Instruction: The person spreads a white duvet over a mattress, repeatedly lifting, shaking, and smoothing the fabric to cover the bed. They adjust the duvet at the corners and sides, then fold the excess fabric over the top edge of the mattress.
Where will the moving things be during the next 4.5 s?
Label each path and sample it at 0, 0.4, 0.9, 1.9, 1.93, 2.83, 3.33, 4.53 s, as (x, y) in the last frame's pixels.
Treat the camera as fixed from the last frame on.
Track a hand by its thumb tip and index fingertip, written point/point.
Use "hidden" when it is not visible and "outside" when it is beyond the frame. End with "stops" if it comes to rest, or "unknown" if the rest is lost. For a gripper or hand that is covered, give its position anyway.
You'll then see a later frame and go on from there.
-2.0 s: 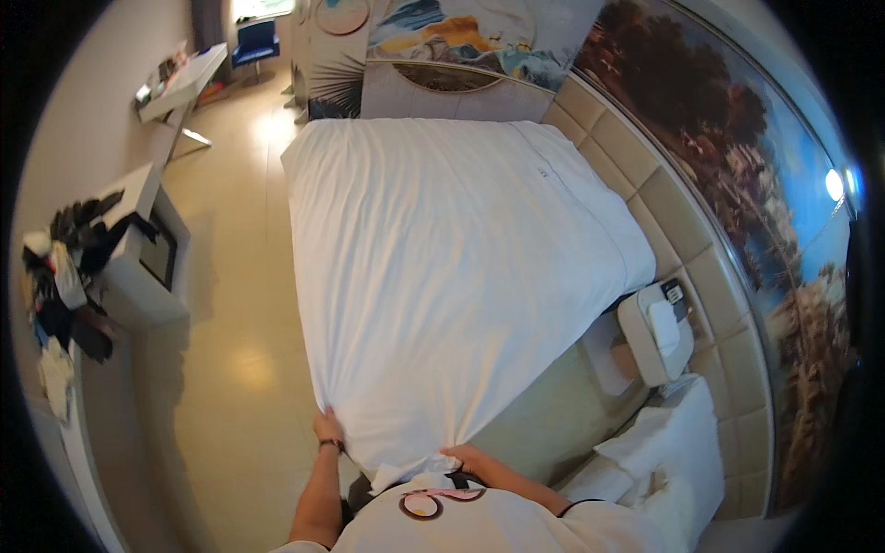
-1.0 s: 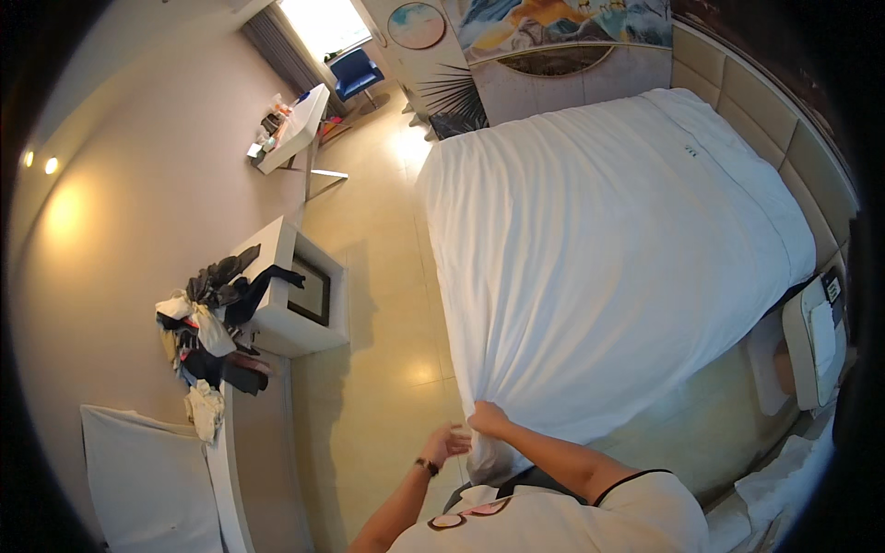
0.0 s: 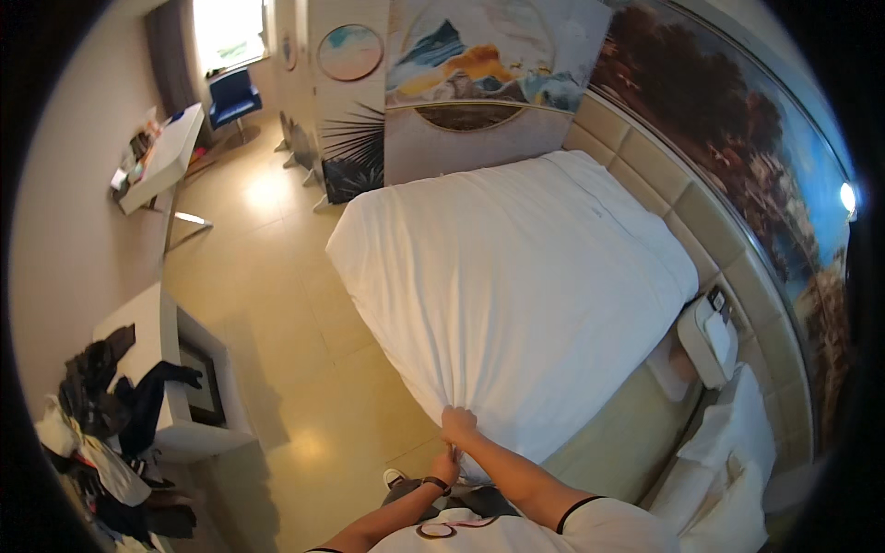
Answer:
white duvet with blue stripe and logo: (512, 283) (491, 271) (484, 238) (406, 174) (406, 174) (433, 155) (431, 135) (471, 157)
left hand: (457, 449)/(453, 446) (412, 353)/(429, 362) (399, 351)/(396, 351) (360, 239)/(361, 240) (358, 240)/(360, 240) (310, 172)/(316, 168) (338, 155)/(343, 164) (388, 142)/(386, 153)
right hand: (441, 428)/(450, 413) (455, 423)/(452, 413) (387, 313)/(399, 304) (349, 220)/(364, 205) (348, 221)/(364, 207) (352, 159)/(349, 169) (333, 146)/(337, 148) (381, 151)/(385, 155)

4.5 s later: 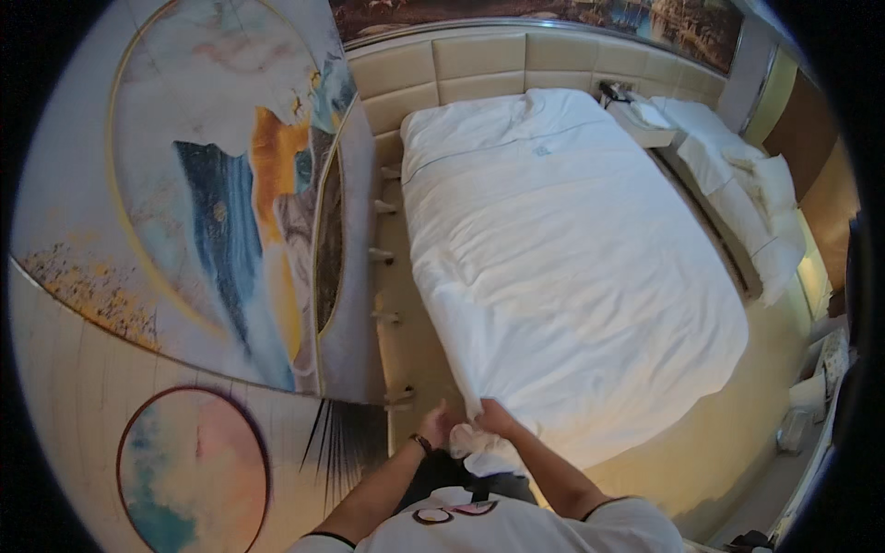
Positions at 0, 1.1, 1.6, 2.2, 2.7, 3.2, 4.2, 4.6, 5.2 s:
white duvet with blue stripe and logo: (567, 270) (501, 184) (507, 154) (520, 147) (505, 124) (478, 100) (523, 141) (509, 118) (505, 116)
left hand: (442, 402)/(459, 407) (437, 272)/(446, 280) (417, 200)/(420, 206) (421, 181)/(425, 183) (407, 143)/(412, 147) (404, 119)/(408, 121) (358, 111)/(357, 116) (415, 124)/(414, 120) (426, 117)/(422, 120)
right hand: (471, 418)/(469, 410) (456, 262)/(453, 259) (444, 249)/(440, 249) (427, 179)/(432, 179) (440, 170)/(437, 172) (412, 118)/(417, 123) (427, 126)/(426, 132) (465, 112)/(465, 118) (451, 110)/(458, 114)

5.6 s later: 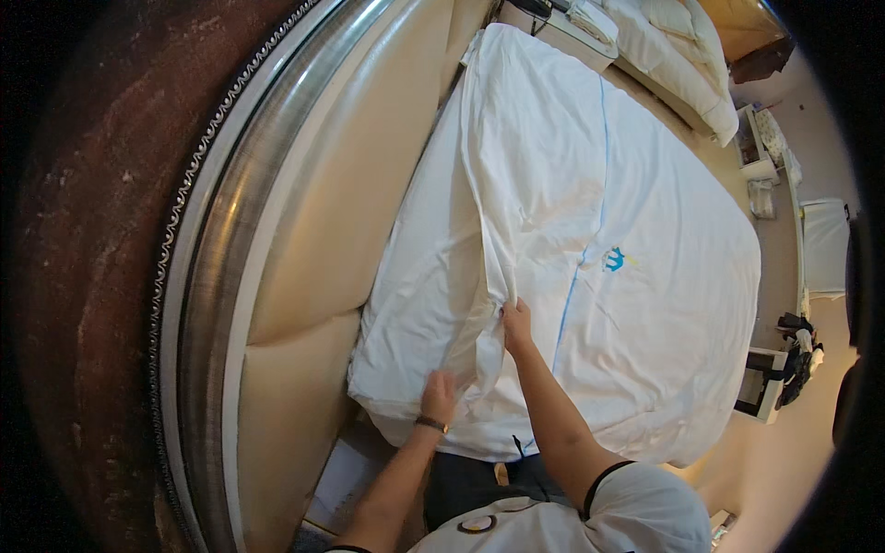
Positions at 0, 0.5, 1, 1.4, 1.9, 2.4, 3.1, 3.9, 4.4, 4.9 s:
white duvet with blue stripe and logo: (602, 270) (608, 267) (593, 267) (593, 281) (595, 304) (647, 334) (765, 409) (718, 369) (729, 373) (723, 346)
left hand: (459, 380)/(445, 364) (429, 280)/(408, 269) (389, 287)/(400, 289) (380, 297)/(382, 300) (369, 365)/(359, 366) (505, 428)/(471, 409) (676, 531)/(676, 525) (676, 451)/(669, 443) (697, 474)/(690, 470) (708, 449)/(702, 446)
right hand: (500, 301)/(495, 300) (519, 307)/(513, 310) (459, 290)/(449, 292) (404, 287)/(404, 275) (562, 423)/(570, 416) (594, 436)/(590, 458) (743, 442)/(751, 435) (663, 445)/(657, 448) (687, 428)/(677, 435) (686, 432)/(682, 439)

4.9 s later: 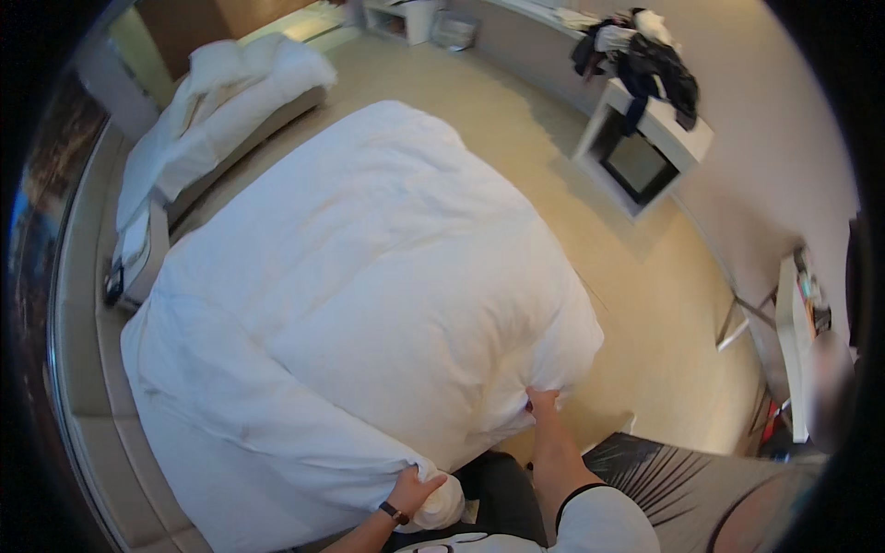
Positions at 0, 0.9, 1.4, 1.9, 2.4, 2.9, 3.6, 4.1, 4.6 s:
white duvet with blue stripe and logo: (380, 304) (387, 296) (364, 294) (413, 222) (432, 184) (387, 184) (340, 208) (330, 88) (320, 141)
left hand: (442, 477)/(435, 475) (564, 415)/(563, 412) (520, 366)/(520, 363) (532, 326)/(524, 337) (556, 285)/(546, 299) (481, 271)/(468, 300) (411, 250)/(419, 269) (425, 99)/(436, 114) (366, 101)/(360, 109)
right hand: (530, 383)/(548, 383) (296, 144)/(289, 147) (493, 248)/(496, 250) (558, 252)/(554, 256) (570, 208)/(569, 212) (494, 165)/(493, 171) (423, 138)/(423, 140) (279, 55)/(247, 61) (272, 134)/(266, 135)

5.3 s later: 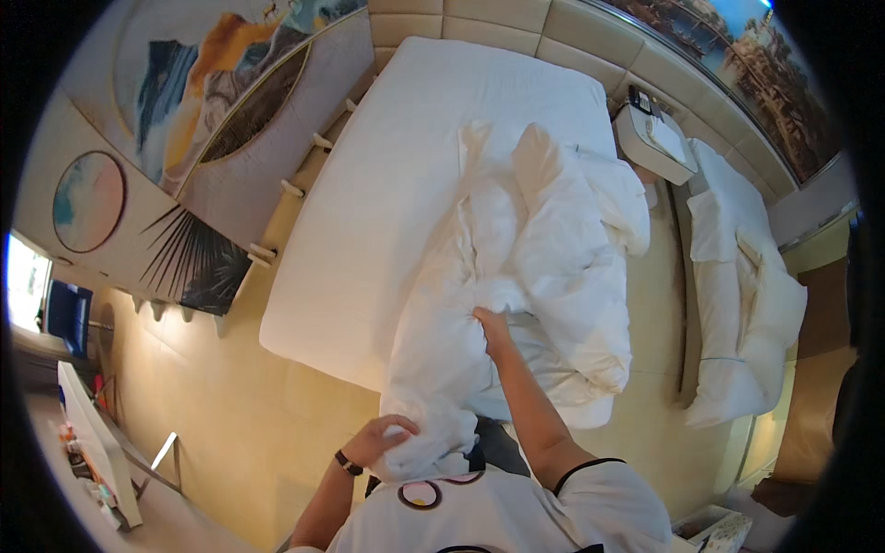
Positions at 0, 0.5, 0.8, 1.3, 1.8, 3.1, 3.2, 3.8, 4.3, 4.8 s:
white duvet with blue stripe and logo: (512, 283) (513, 265) (532, 259) (519, 257) (483, 241) (440, 264) (441, 263) (508, 325) (517, 317) (544, 292)
left hand: (407, 436)/(414, 431) (431, 296)/(432, 314) (485, 281)/(456, 291) (484, 252)/(460, 262) (466, 241)/(458, 256) (329, 320)/(321, 315) (327, 316)/(319, 315) (466, 377)/(452, 354) (535, 356)/(529, 347) (593, 349)/(580, 336)
right hand: (472, 314)/(474, 306) (475, 387)/(481, 358) (476, 402)/(479, 379) (462, 398)/(466, 378) (377, 372)/(396, 366) (408, 367)/(435, 373) (424, 374)/(455, 384) (521, 385)/(518, 376) (574, 424)/(576, 414) (617, 412)/(632, 387)

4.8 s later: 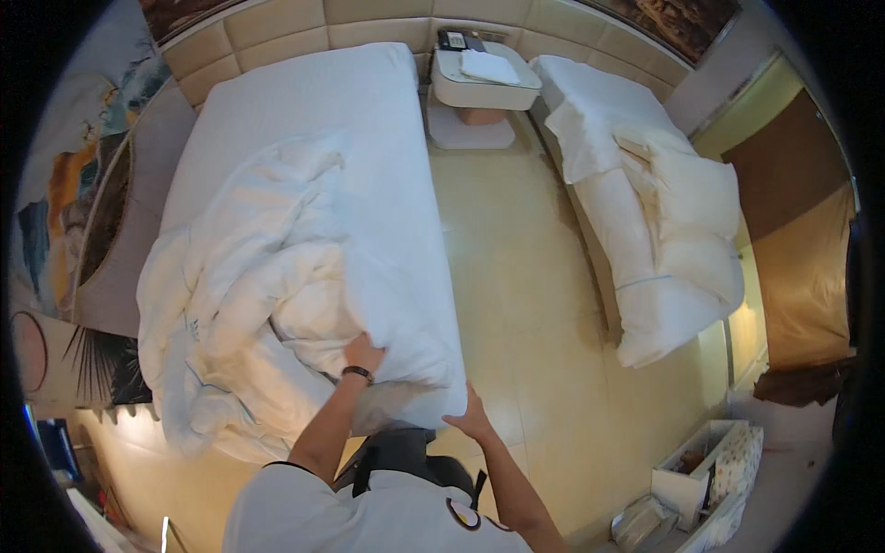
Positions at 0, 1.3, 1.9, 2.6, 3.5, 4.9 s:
white duvet with blue stripe and logo: (290, 311) (341, 246) (366, 127) (386, 37) (357, 17) (310, 180)
left hand: (386, 349)/(367, 339) (373, 302)/(377, 302) (353, 107)/(339, 115) (338, 28)/(321, 32) outside (389, 190)/(397, 199)
right hand: (443, 415)/(461, 379) (542, 245)/(527, 229) (504, 81)/(500, 78) (433, 32)/(434, 35) (401, 1)/(413, 1) (392, 95)/(387, 99)

